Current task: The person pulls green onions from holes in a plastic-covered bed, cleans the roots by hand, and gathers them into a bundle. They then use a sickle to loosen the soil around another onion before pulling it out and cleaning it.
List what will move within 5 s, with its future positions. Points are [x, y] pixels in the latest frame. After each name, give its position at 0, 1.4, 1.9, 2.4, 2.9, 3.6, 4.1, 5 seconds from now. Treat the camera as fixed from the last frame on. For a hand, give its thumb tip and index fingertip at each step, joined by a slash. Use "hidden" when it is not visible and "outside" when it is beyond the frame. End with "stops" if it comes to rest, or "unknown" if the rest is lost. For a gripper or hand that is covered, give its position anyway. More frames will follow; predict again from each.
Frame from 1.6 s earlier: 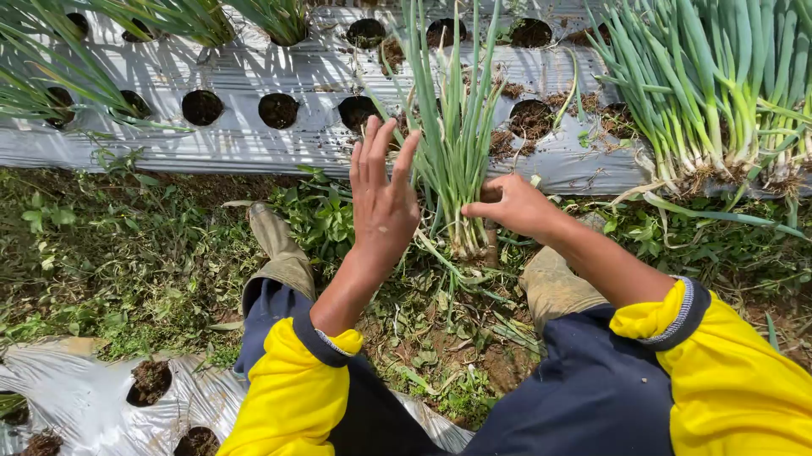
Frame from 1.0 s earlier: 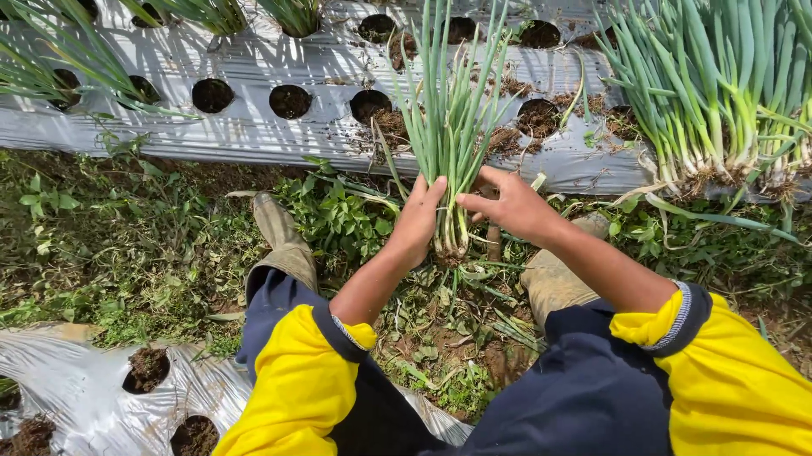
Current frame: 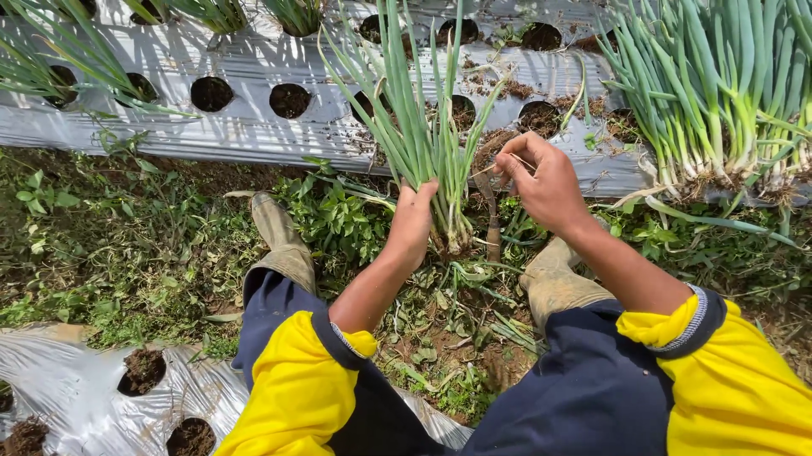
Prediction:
bunch of green onions: [421, 139] [430, 154] [418, 151] [419, 145] [414, 145] [410, 146] [412, 149] [399, 142]
left hand: [440, 178]/[412, 180] [452, 205]/[412, 187] [454, 185]/[408, 185] [464, 187]/[417, 185] [475, 182]/[441, 196] [464, 175]/[447, 184] [463, 195]/[418, 180] [451, 168]/[402, 182]
right hand: [499, 157]/[500, 161] [529, 142]/[530, 136] [466, 214]/[463, 193] [470, 203]/[470, 185] [471, 201]/[459, 181] [467, 197]/[468, 170] [466, 187]/[472, 179] [468, 199]/[470, 203]

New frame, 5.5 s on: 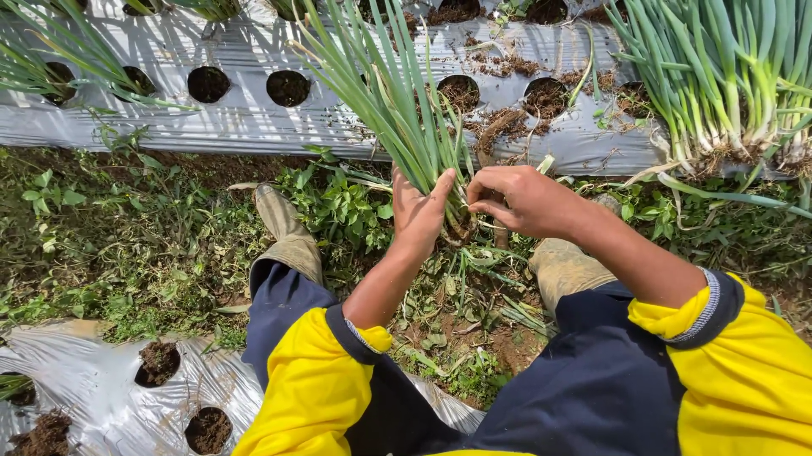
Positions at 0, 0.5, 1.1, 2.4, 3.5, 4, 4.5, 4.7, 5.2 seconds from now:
bunch of green onions: [403, 127] [374, 127] [388, 120] [417, 126] [404, 124] [406, 125] [370, 130] [361, 125] [395, 132]
left hand: [455, 167]/[403, 167] [427, 160]/[385, 170] [438, 154]/[387, 133] [454, 156]/[431, 142] [456, 158]/[439, 150] [458, 163]/[462, 150] [412, 151]/[434, 147] [416, 141]/[439, 140] [454, 170]/[464, 160]
right hand: [473, 208]/[475, 206] [473, 240]/[473, 241] [468, 216]/[469, 222] [470, 200]/[469, 182] [461, 194]/[458, 183] [471, 194]/[468, 191] [488, 245]/[489, 247] [491, 277]/[501, 276] [472, 198]/[463, 188]

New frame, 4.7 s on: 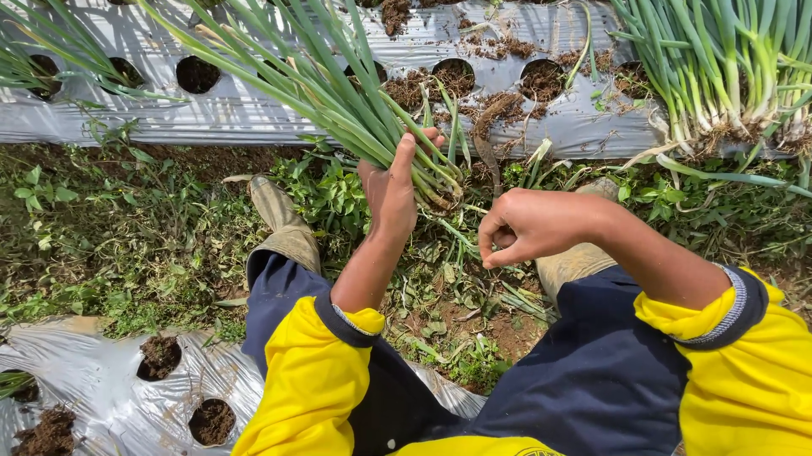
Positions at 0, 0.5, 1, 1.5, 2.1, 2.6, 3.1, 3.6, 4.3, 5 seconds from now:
bunch of green onions: [353, 114] [388, 121] [389, 122] [343, 120] [378, 125] [414, 122] [401, 121] [342, 111] [413, 122] [439, 134]
left hand: [409, 130]/[433, 128] [449, 158]/[459, 148] [440, 165]/[443, 152] [407, 145]/[406, 134] [427, 155]/[441, 131] [454, 160]/[413, 163] [458, 142]/[427, 144] [399, 120]/[407, 126] [442, 167]/[430, 147] [478, 192]/[454, 206]
right hand: [489, 266]/[499, 265] [467, 186]/[459, 177] [469, 186]/[459, 194] [493, 185]/[494, 201] [487, 157]/[484, 153] [475, 178]/[472, 172] [475, 179]/[475, 175] [492, 189]/[489, 189] [464, 208]/[470, 185] [476, 190]/[495, 195]

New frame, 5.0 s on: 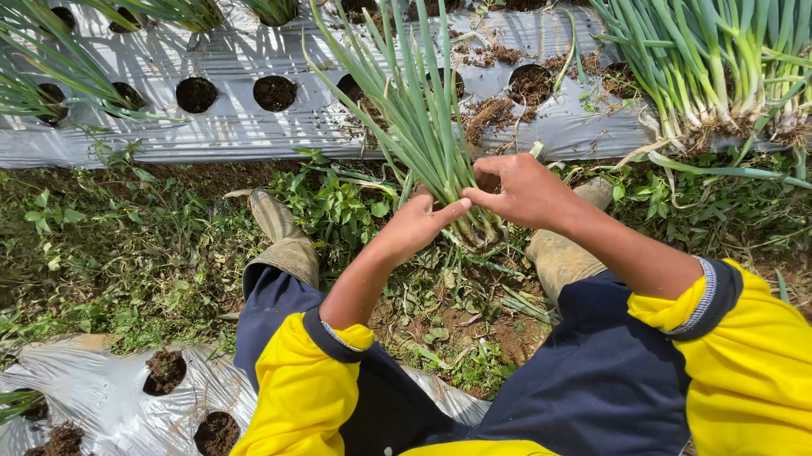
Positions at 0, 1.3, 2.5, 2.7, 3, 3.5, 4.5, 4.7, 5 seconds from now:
bunch of green onions: [425, 139] [402, 171] [357, 173] [355, 172] [367, 170] [316, 187] [438, 174] [440, 175] [432, 175]
left hand: [465, 194]/[444, 209] [431, 208]/[464, 202] [430, 192]/[408, 196] [424, 208]/[415, 200] [434, 189]/[403, 205] [386, 192]/[366, 189] [472, 222]/[453, 199] [474, 216]/[458, 207] [466, 213]/[462, 211]
right hand: [464, 193]/[483, 196] [457, 224]/[452, 208] [468, 211]/[467, 211] [480, 210]/[480, 208] [482, 222]/[481, 221] [529, 240]/[527, 236] [491, 207]/[488, 199] [492, 203]/[486, 197] [486, 193]/[483, 170]

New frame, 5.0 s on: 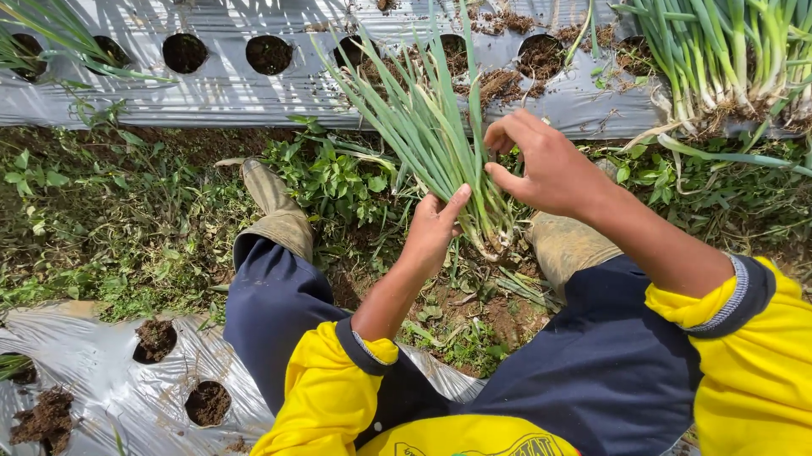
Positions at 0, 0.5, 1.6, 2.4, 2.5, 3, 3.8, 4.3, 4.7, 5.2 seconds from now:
bunch of green onions: [434, 149] [414, 150] [449, 141] [411, 142] [403, 144] [384, 158] [399, 154] [385, 164] [385, 164] [378, 162]
left hand: [468, 191]/[463, 189] [456, 188]/[450, 184] [472, 204]/[424, 171] [475, 177]/[406, 179] [467, 176]/[409, 175] [435, 177]/[423, 173] [473, 193]/[454, 179] [462, 183]/[425, 170] [455, 181]/[430, 172] [431, 171]/[435, 174]
right hand: [491, 170]/[489, 145] [469, 225]/[467, 207] [483, 170]/[490, 168] [478, 221]/[482, 224] [476, 230]/[480, 234] [529, 259]/[535, 263] [468, 217]/[473, 211] [468, 199]/[470, 190] [459, 196]/[468, 196] [466, 212]/[475, 213]

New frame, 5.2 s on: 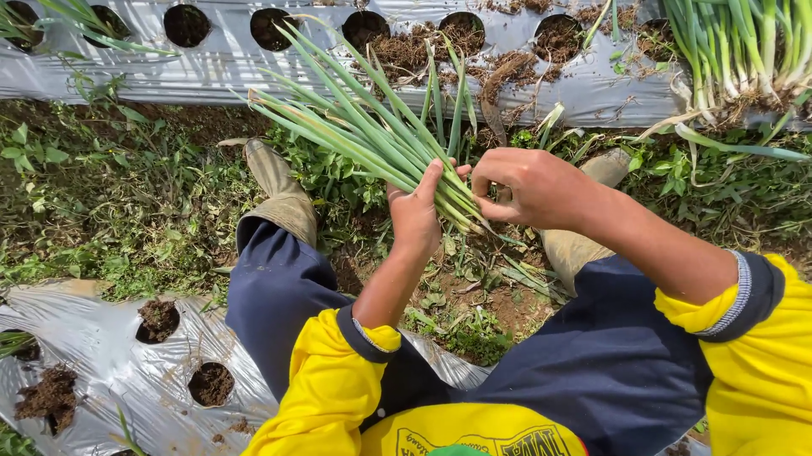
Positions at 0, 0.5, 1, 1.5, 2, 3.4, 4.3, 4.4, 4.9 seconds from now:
bunch of green onions: [387, 146] [377, 143] [430, 142] [440, 142] [444, 142] [363, 137] [312, 158] [288, 156] [401, 134]
long yellowed onion leaf: hidden hidden hidden hidden hidden [528, 147] [613, 114] [627, 101] hidden
left hand: [442, 156]/[445, 159] [426, 157]/[421, 154] [464, 185]/[468, 180] [473, 186]/[453, 171] [468, 191]/[455, 172] [417, 149]/[419, 155] [339, 144]/[353, 150] [313, 140]/[327, 141] [428, 153]/[447, 151]
right hand: [477, 200]/[487, 201] [533, 229]/[538, 229] [480, 203]/[485, 194] [499, 183]/[496, 166] [492, 183]/[481, 176] [487, 193]/[485, 189] [562, 153]/[570, 151] [582, 132]/[587, 131] [478, 200]/[479, 188]

